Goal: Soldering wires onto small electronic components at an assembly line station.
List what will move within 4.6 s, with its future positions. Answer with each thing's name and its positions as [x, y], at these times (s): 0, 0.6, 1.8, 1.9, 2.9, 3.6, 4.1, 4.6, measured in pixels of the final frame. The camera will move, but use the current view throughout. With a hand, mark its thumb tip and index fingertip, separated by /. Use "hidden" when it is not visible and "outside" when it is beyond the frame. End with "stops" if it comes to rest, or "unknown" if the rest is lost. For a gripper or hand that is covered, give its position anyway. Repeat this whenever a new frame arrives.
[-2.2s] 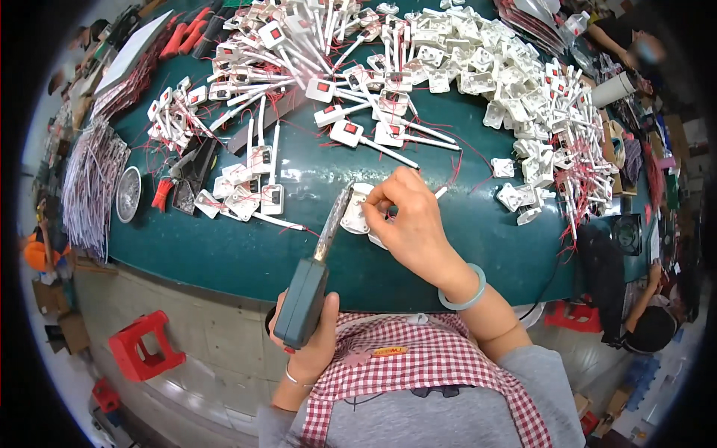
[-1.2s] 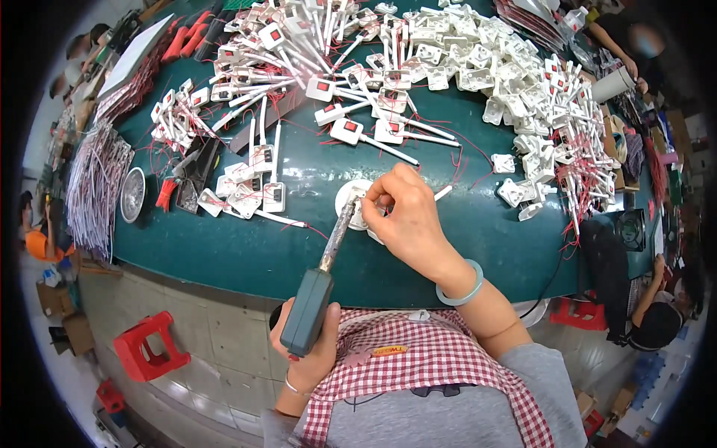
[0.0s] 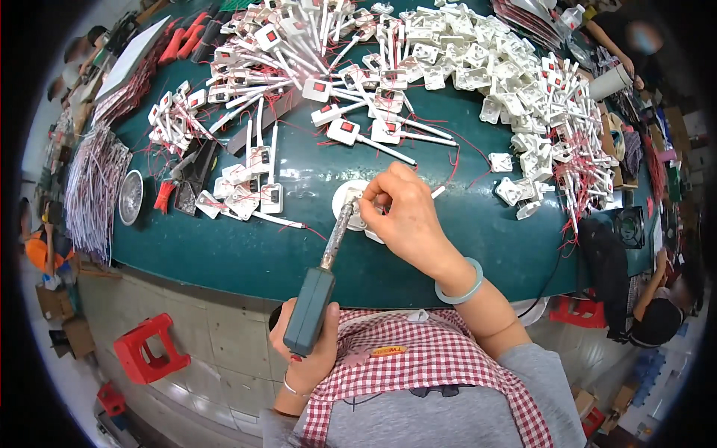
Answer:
dark green soldering gun: [315, 293] [301, 304] [202, 328] [194, 331] [227, 279] [245, 298] [246, 293] [236, 290]
left hand: [333, 306]/[320, 304] [325, 313]/[310, 305] [235, 318]/[221, 309] [226, 317]/[213, 309] [272, 295]/[261, 284] [275, 295]/[260, 283] [275, 293]/[260, 280] [273, 289]/[258, 276]
right hand: [365, 203]/[374, 203] [366, 201]/[374, 203] [278, 220]/[275, 189] [273, 216]/[265, 184] [363, 219]/[368, 209] [359, 229]/[356, 213] [359, 227]/[357, 208] [371, 119]/[373, 115]

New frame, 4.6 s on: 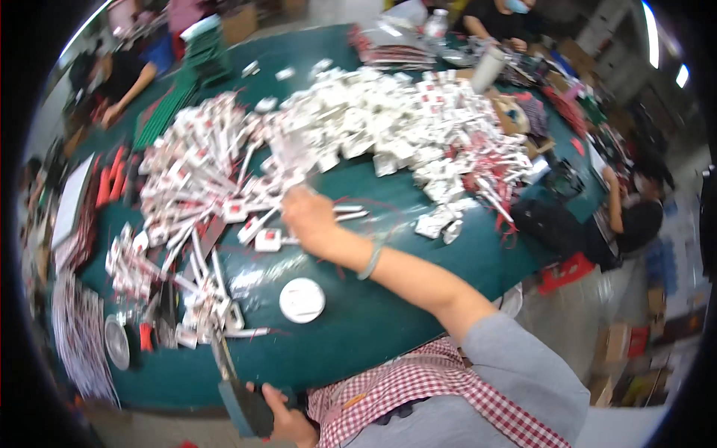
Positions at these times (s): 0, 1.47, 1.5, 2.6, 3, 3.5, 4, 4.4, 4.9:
dark green soldering gun: [237, 398] [265, 388] [267, 387] [280, 290] [285, 358] [297, 380] [299, 379] [300, 379] [292, 387]
white switch housing with tube and red wires: [294, 162] [368, 292] [365, 295] [330, 306] stops
left hand: [267, 387]/[251, 381] [289, 385]/[272, 378] [293, 383]/[275, 376] [295, 304]/[278, 299] [306, 360]/[291, 357] [317, 385]/[304, 383] [317, 385]/[304, 385] stops
right hand: [290, 215]/[290, 211] [358, 275]/[354, 272] [354, 280]/[349, 277] [316, 294]/[316, 289] stops

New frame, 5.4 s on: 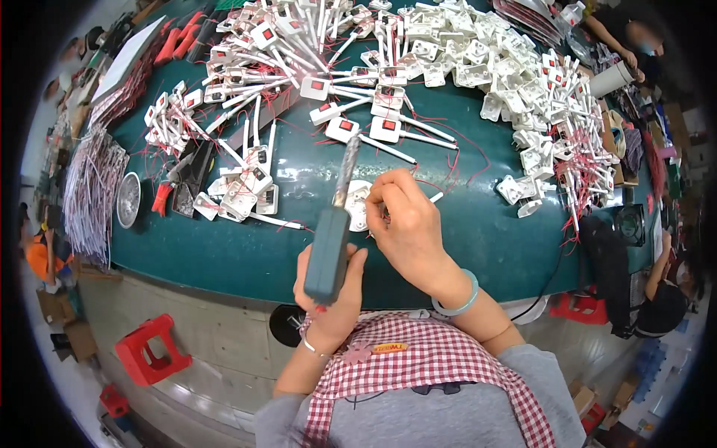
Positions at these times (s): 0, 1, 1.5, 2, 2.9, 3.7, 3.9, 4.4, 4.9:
dark green soldering gun: [330, 239] [312, 232] [304, 270] [320, 204] [295, 283] [304, 298] [307, 295] [296, 304] [301, 295]
white switch housing with tube and red wires: [383, 226] [375, 239] [369, 241] [366, 243] [359, 248] stops
left hand: [358, 255]/[337, 244] [342, 241]/[327, 232] [332, 280]/[319, 277] [346, 225]/[327, 217] [323, 293]/[307, 286] [326, 310]/[312, 304] [325, 309]/[311, 303] [322, 312]/[308, 308] [322, 308]/[307, 302]

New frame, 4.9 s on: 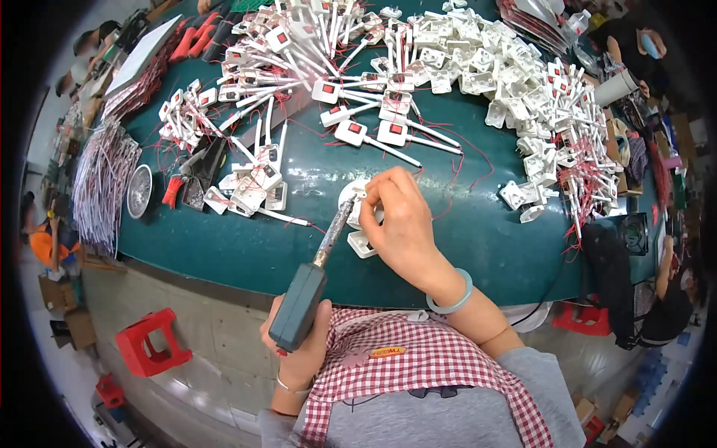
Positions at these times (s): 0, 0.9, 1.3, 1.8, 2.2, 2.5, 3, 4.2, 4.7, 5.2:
dark green soldering gun: [304, 290] [303, 286] [305, 284] [294, 288] [271, 290] [304, 283] [305, 283] [271, 299] [212, 315] [198, 308]
white square plug base: [360, 207] [360, 207] [360, 207] [360, 207] [360, 207] [360, 207] [360, 207] [360, 207] [364, 204] [371, 180]
white switch housing with tube and red wires: [363, 243] [364, 241] [365, 241] [366, 240] [369, 238] [369, 237] [368, 238] [374, 232] [384, 235] [398, 231]
left hand: [324, 303]/[309, 296] [320, 301]/[309, 299] [324, 298]/[310, 297] [320, 303]/[306, 298] [299, 303]/[277, 287] [323, 301]/[311, 292] [326, 300]/[313, 291] [294, 310]/[275, 297] [241, 311]/[224, 303] [225, 305]/[207, 300]
right hand: [370, 204]/[374, 201] [371, 204]/[375, 201] [372, 204]/[376, 201] [371, 203]/[376, 202] [371, 205]/[378, 205] [373, 202]/[379, 203] [370, 204]/[377, 203] [373, 199]/[378, 200] [378, 202]/[384, 202] [374, 170]/[376, 170]

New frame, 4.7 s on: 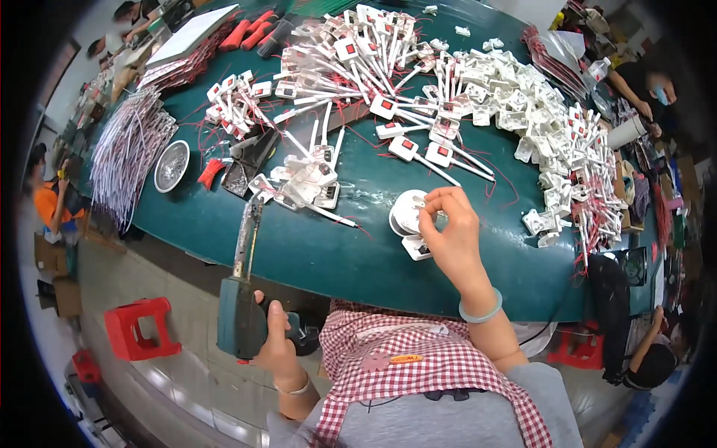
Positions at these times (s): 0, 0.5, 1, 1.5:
dark green soldering gun: [239, 302] [222, 294] [208, 296] [236, 281]
white square plug base: [411, 213] [431, 189] [279, 169] [279, 169]
white switch housing with tube and red wires: [418, 246] [444, 238] [295, 190] [295, 190]
left hand: [272, 302]/[254, 292] [253, 295]/[233, 286] [239, 290]/[225, 287] [268, 279]/[256, 268]
right hand: [423, 213]/[429, 214] [440, 179]/[442, 179] [446, 145]/[448, 137] [479, 125]/[479, 119]

